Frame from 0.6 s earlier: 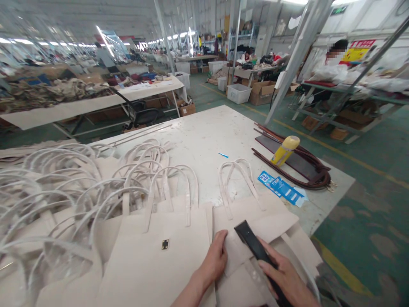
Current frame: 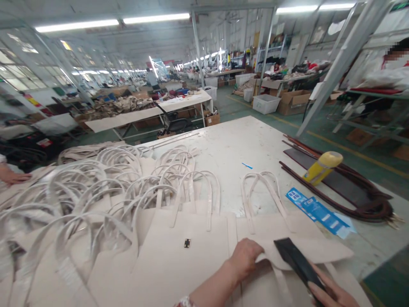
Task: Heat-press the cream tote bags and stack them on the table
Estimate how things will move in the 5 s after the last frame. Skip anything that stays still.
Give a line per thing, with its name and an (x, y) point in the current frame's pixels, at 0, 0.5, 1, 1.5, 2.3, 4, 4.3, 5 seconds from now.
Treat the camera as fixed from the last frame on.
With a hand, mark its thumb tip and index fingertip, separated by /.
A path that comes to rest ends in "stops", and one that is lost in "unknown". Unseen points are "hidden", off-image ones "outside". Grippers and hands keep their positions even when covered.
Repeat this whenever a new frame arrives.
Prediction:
black handheld nozzle tool with hose: (310, 264) (330, 260) (264, 242) (259, 235) (300, 233) hidden (270, 237) (275, 239)
cream tote bag panel with clasp: (291, 277) (190, 257) (185, 246) stops
cream tote bag panel with clasp: (275, 226) (275, 226) (275, 226) (275, 226) hidden hidden hidden (289, 252)
left hand: (260, 263)/(262, 256) (156, 220)/(154, 221) (244, 274)/(250, 255) (249, 273)/(252, 252) unknown

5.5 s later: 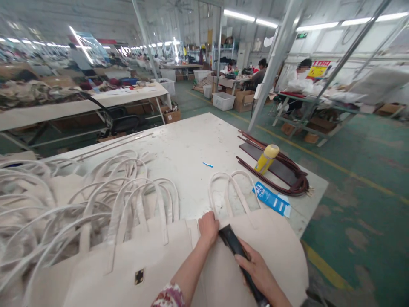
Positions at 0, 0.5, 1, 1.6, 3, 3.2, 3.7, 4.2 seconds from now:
black handheld nozzle tool with hose: (238, 249) (276, 230) (293, 231) (268, 263) hidden (217, 274) (224, 267) (231, 272)
cream tote bag panel with clasp: (251, 264) (249, 266) (249, 276) (248, 288) (236, 280) (236, 281) (239, 279) (242, 283)
right hand: (233, 258)/(231, 241) (269, 223)/(269, 217) (289, 237)/(291, 226) (266, 267)/(261, 249) unknown

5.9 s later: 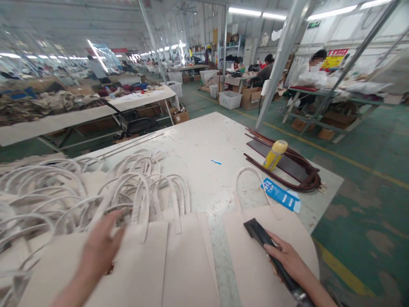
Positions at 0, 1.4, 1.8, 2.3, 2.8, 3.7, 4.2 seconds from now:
black handheld nozzle tool with hose: (266, 240) (274, 223) (272, 220) (280, 216) (283, 212) (336, 276) (307, 242)
cream tote bag panel with clasp: (268, 260) (253, 244) (252, 241) (255, 235) (256, 230) (245, 222) (246, 224)
right hand: (263, 246)/(261, 233) (266, 219)/(266, 212) (266, 217)/(265, 210) (273, 214)/(273, 208) (275, 207)/(275, 203) (330, 274)/(331, 266) (301, 240)/(300, 234)

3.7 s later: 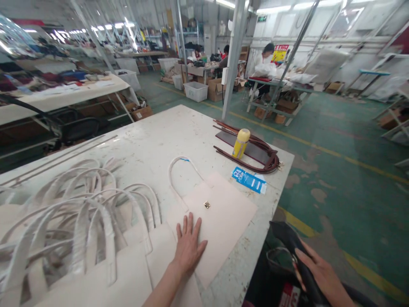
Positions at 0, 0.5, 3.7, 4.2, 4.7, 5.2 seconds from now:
black handheld nozzle tool with hose: (295, 247) (272, 223) (256, 232) (224, 288) (227, 280) outside
cream tote bag panel with clasp: (216, 223) (216, 224) (234, 270) (236, 264) (234, 262) (232, 252)
left hand: (196, 243)/(196, 222) (194, 270)/(202, 240) (215, 287)/(225, 259) (186, 274)/(193, 251) (189, 266)/(191, 255) (191, 260)/(190, 254)
right hand: (291, 248)/(291, 238) (267, 223)/(266, 216) (252, 240)/(252, 224) outside/(220, 273) (224, 297)/(221, 265) outside/(204, 294)

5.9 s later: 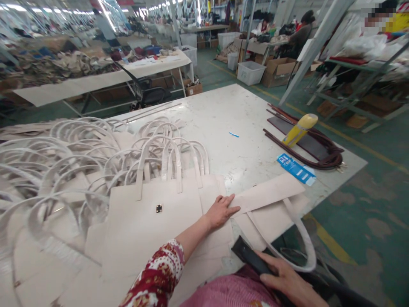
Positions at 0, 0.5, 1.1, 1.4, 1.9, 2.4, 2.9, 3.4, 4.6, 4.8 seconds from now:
black handheld nozzle tool with hose: (256, 263) (259, 257) (287, 223) (299, 207) (273, 188) (261, 181) (223, 185) (215, 178) (194, 186) (194, 185)
cream tote bag panel with clasp: (268, 211) (269, 214) (260, 214) (264, 215) (258, 205) (254, 193) (238, 199) stops
left hand: (228, 215)/(236, 211) (229, 214)/(234, 211) (227, 226)/(234, 209) (229, 225)/(235, 210) (235, 223)/(238, 214) (241, 226)/(239, 210) (207, 226)/(205, 219) (206, 224)/(204, 216) (197, 225)/(193, 224) (197, 224)/(194, 223)
right hand: (258, 280)/(245, 250) (256, 270)/(251, 245) unknown

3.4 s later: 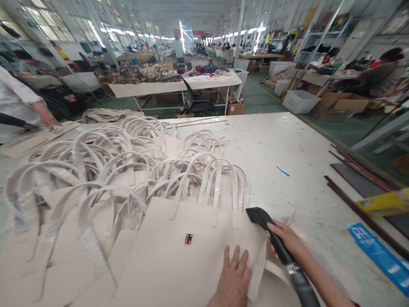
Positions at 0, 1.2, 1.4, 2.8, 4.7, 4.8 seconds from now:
black handheld nozzle tool with hose: (272, 231) (243, 231) (243, 229) (255, 249) hidden hidden
cream tote bag panel with clasp: (291, 273) (291, 273) (291, 273) (291, 273) (270, 266) (260, 259)
left hand: (249, 294)/(244, 276) (236, 288)/(228, 282) (234, 284)/(229, 280) (241, 303)/(233, 281) (234, 265)/(239, 260) (216, 255)/(217, 248)
right hand: (266, 231)/(263, 226) (238, 230)/(236, 223) (238, 233)/(236, 225) (247, 249)/(247, 238) unknown

